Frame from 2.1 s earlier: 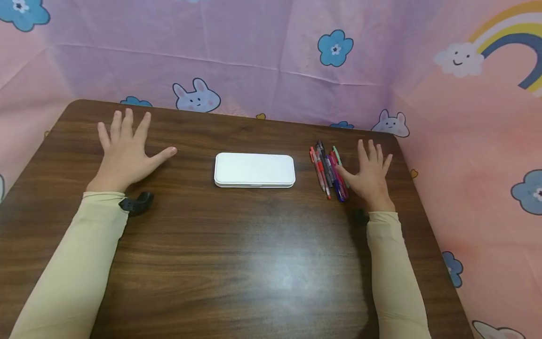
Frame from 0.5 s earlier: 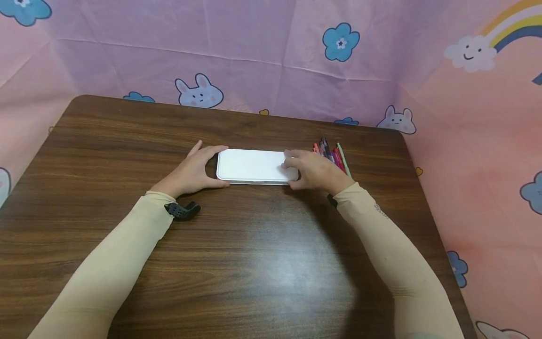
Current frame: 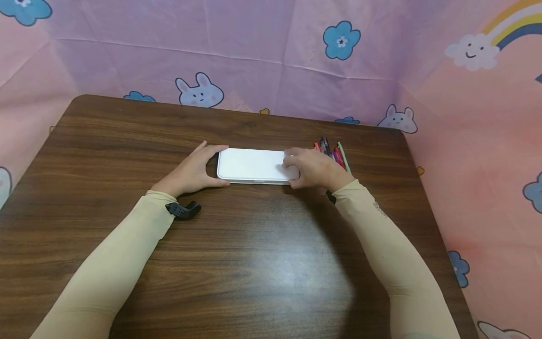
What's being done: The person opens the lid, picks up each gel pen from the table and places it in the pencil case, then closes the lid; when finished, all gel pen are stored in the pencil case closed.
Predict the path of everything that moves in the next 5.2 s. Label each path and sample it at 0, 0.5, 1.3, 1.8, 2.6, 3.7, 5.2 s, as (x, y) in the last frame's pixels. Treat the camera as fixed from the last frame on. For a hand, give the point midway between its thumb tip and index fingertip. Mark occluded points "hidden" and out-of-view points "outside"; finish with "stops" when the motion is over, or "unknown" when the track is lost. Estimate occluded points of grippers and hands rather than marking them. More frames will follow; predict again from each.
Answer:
white pencil case: (258, 166) (257, 166) (258, 162) (259, 153) stops
light green gel pen: (346, 161) (346, 161) (346, 161) (346, 161) (346, 161) (345, 160) (327, 145)
right hand: (278, 177) (276, 175) (286, 143) (288, 129) (311, 130) (343, 177) (340, 157)

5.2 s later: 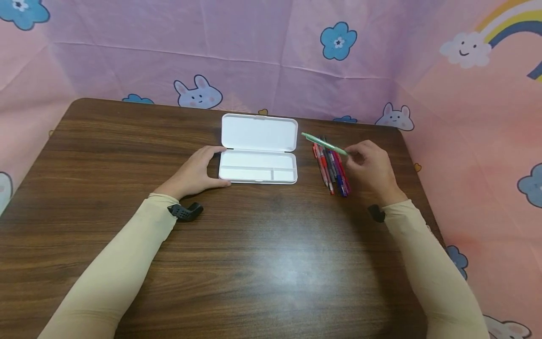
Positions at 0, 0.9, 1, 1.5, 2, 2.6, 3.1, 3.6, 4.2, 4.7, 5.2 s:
light green gel pen: (326, 145) (252, 157) stops
right hand: (338, 156) (267, 158) (264, 158) (261, 161) (261, 161) (321, 153) (335, 174) (342, 176) (345, 180) stops

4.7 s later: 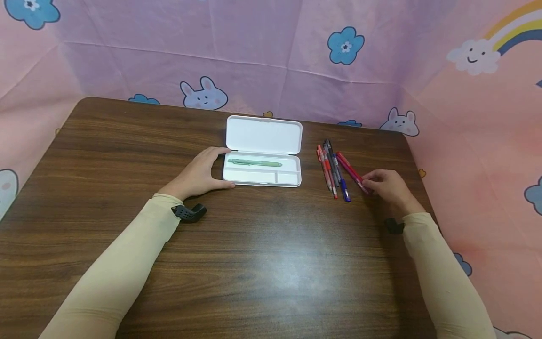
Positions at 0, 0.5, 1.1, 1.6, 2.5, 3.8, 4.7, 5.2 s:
solid red gel pen: (351, 170) (351, 170) (357, 160) (296, 152) (254, 166) stops
purple gel pen: (352, 175) (346, 176) (346, 176) (346, 176) (346, 176) (346, 176) (352, 176) (359, 162)
right hand: (353, 182) (352, 183) (362, 170) (309, 157) (262, 165) (346, 186) (356, 191) (362, 176)

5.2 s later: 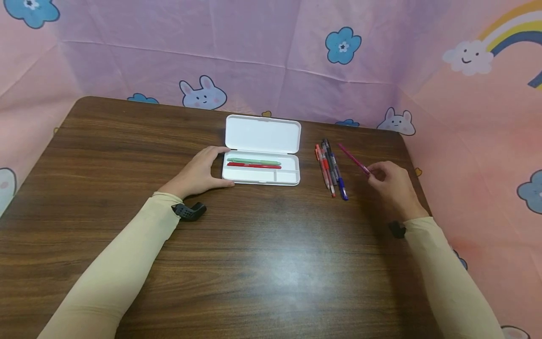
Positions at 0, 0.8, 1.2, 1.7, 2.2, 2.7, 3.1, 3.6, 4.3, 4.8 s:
purple gel pen: (357, 161) (264, 153) (254, 155) stops
clear gel pen with blue cap: (340, 178) (340, 178) (340, 178) (340, 178) (340, 178) (340, 178) (339, 176) (341, 172) (350, 172) (354, 166)
right hand: (359, 174) (279, 157) (264, 158) (262, 158) (277, 156) (331, 168) (334, 186) (340, 189) (354, 185) (361, 176)

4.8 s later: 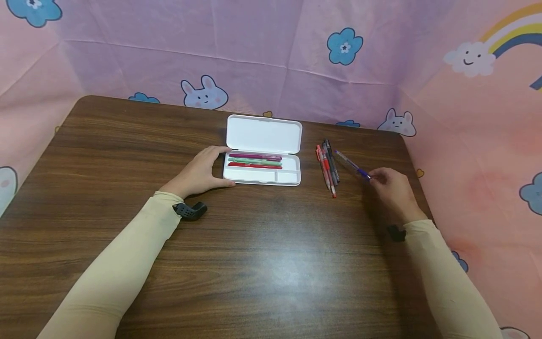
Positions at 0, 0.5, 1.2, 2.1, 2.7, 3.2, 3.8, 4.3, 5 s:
clear gel pen with blue cap: (355, 167) (307, 150) (253, 161) stops
right hand: (362, 177) (320, 160) (267, 162) (274, 162) (333, 168) (329, 178) (331, 177) (338, 180) (343, 178)

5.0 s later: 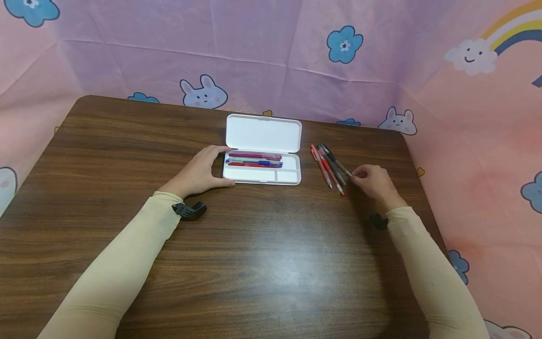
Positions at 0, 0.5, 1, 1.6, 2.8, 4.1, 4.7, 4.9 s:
clear gel pen with black grip: (338, 163) (343, 148) (280, 147) (255, 162) stops
right hand: (344, 177) (354, 162) (298, 155) (270, 164) (304, 154) (336, 179) (344, 179) (346, 178)

